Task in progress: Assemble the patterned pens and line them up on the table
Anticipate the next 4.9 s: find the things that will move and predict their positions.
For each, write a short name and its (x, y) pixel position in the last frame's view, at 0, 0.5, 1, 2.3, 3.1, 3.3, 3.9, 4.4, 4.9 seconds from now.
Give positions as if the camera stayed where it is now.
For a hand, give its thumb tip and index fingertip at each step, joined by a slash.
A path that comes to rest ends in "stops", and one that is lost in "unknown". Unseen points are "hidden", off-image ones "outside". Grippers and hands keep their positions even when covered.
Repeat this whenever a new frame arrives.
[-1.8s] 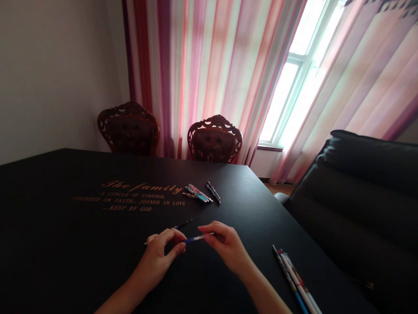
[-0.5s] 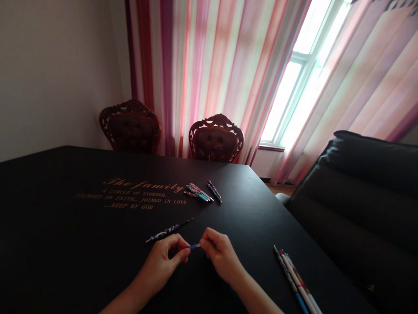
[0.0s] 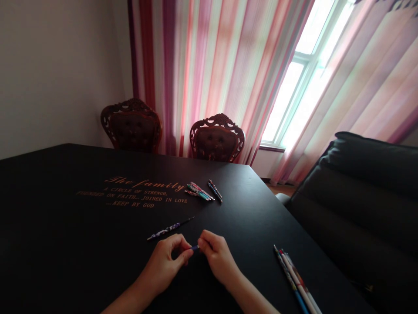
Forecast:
purple patterned pen barrel: (165, 231) (165, 231) (171, 227) (191, 237) (189, 237) (190, 239) (189, 240) (190, 238) (182, 242)
blue pen grip section: (195, 249) (193, 247) (222, 218) (203, 233) (201, 233) (202, 236) (199, 239) (200, 236) (203, 239)
left hand: (194, 249)/(190, 256) (193, 248)/(190, 255) (168, 229)/(170, 228) (184, 240)/(185, 240) (187, 240)/(184, 242) (187, 242)/(185, 243) (185, 242)/(183, 244) (187, 237)/(185, 238) (154, 211)/(173, 208)
right hand: (199, 241)/(205, 253) (195, 239)/(201, 253) (224, 216)/(223, 217) (208, 233)/(207, 232) (205, 231)/(207, 239) (206, 231)/(208, 245) (204, 235)/(204, 246) (204, 231)/(205, 240) (200, 235)/(200, 238)

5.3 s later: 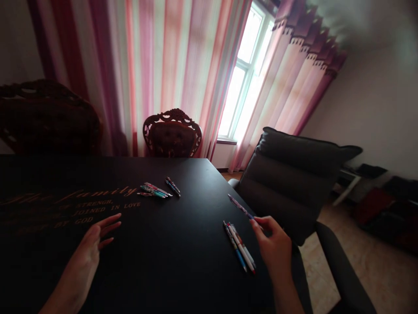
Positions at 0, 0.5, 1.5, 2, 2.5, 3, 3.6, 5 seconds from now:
purple patterned pen barrel: (242, 208) (236, 231) stops
green patterned pen barrel: (150, 189) (150, 189) (128, 206) (135, 236) (138, 238) (136, 235) (126, 237) hidden
teal pen grip section: (160, 194) (160, 194) (153, 207) (160, 229) (160, 232) (169, 227) (172, 222) (153, 259)
left hand: (99, 224)/(117, 218) (109, 227)/(123, 222) (115, 236)/(117, 217) unknown
right hand: (252, 221)/(251, 224) (247, 243)/(247, 239) (158, 204)/(160, 212) (163, 223)/(167, 232) (166, 224)/(167, 225) (168, 221)/(170, 225) (173, 216)/(173, 219) (150, 247)/(156, 253)

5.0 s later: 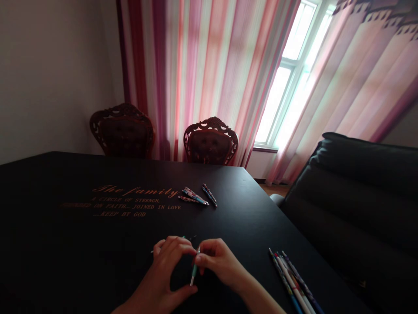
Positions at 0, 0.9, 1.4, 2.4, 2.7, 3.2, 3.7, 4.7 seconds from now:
teal pen grip section: (195, 271) (193, 277) (182, 259) (184, 247) (185, 249) (190, 258) (188, 258) (211, 237)
left hand: (196, 287)/(196, 258) (192, 290)/(193, 268) (180, 268)/(185, 249) (180, 251)/(178, 251) (182, 253)/(179, 253) (185, 262)/(183, 265) (186, 262)/(184, 257) (174, 254)/(174, 255)
right hand: (194, 260)/(198, 266) (197, 243)/(199, 256) (216, 243)/(212, 236) (205, 251)/(205, 250) (207, 245)/(206, 244) (194, 258)/(199, 257) (194, 256)/(195, 251) (215, 235)/(215, 234)

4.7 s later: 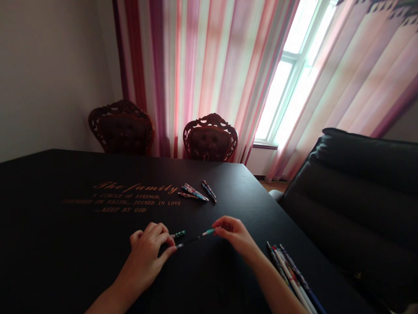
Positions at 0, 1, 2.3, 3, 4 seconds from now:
green patterned pen barrel: (174, 235) (172, 239) (184, 240) stops
teal pen grip section: (210, 231) (210, 228) (205, 234) (201, 235) (201, 236)
left hand: (174, 248)/(174, 248) (169, 241)/(170, 239) (181, 242)/(178, 244) stops
right hand: (214, 230)/(213, 228) (215, 226)/(215, 226) (208, 236)/(209, 233) (206, 231)/(206, 236) (208, 230)/(213, 243)

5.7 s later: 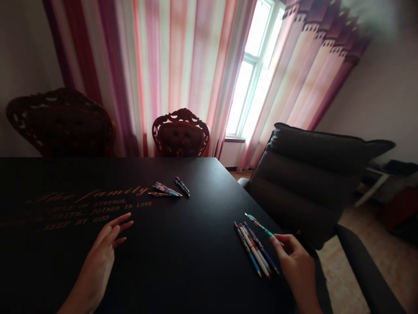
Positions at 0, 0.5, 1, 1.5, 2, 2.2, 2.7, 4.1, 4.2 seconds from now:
green patterned pen barrel: (255, 222) (250, 224) (243, 228) stops
teal pen grip section: (269, 233) hidden hidden hidden hidden hidden hidden (263, 250) (263, 250)
dark blue patterned pen barrel: (181, 186) (181, 186) (177, 185) (154, 226) (145, 237) (148, 233) (153, 236) (144, 237) (150, 231)
black pen grip section: hidden hidden hidden (171, 226) (165, 234) (169, 226) (171, 229) (174, 230) (170, 234)
left hand: (118, 223)/(128, 216) (123, 227)/(131, 219) (135, 237)/(139, 222) (145, 242)/(146, 222) (136, 236)/(137, 235) (138, 235)/(138, 241) (143, 236)/(141, 243) (143, 245)/(140, 242) (151, 248)/(149, 245)
right hand: (272, 236)/(273, 237) (232, 223)/(232, 224) (187, 192)/(187, 194) (177, 215)/(181, 232) (168, 230)/(176, 237) (178, 218)/(175, 234) (174, 224)/(177, 226) (173, 231)/(173, 229) (170, 234)/(170, 232)

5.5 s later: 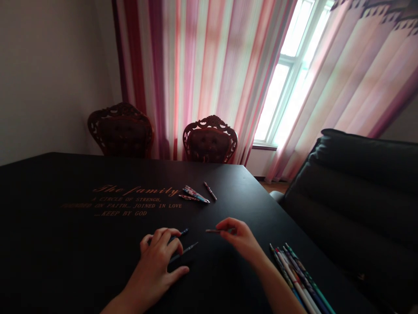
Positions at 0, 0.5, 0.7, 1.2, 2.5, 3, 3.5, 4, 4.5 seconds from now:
dark blue patterned pen barrel: (181, 233) (181, 233) (181, 233) (181, 233) (181, 233) (179, 234) (177, 235) (182, 240) (186, 243)
black pen grip section: (178, 256) (185, 250) (184, 251) (191, 250) (207, 240) (209, 236) (222, 225) (219, 230) (211, 234)
left hand: (183, 268)/(181, 258) (180, 250)/(182, 247) (181, 248)/(180, 246) (184, 256)/(184, 252) (179, 251)/(180, 252) (177, 243)/(176, 237) (169, 238)/(170, 237) (175, 242)/(175, 242) (180, 243)/(177, 253)
right hand: (221, 233)/(217, 228) (216, 238)/(215, 237) (211, 244)/(210, 242) (204, 249)/(202, 247) (213, 239)/(211, 236) (213, 234)/(212, 232) (227, 223)/(226, 222) (222, 231)/(221, 228) (216, 232)/(215, 233)

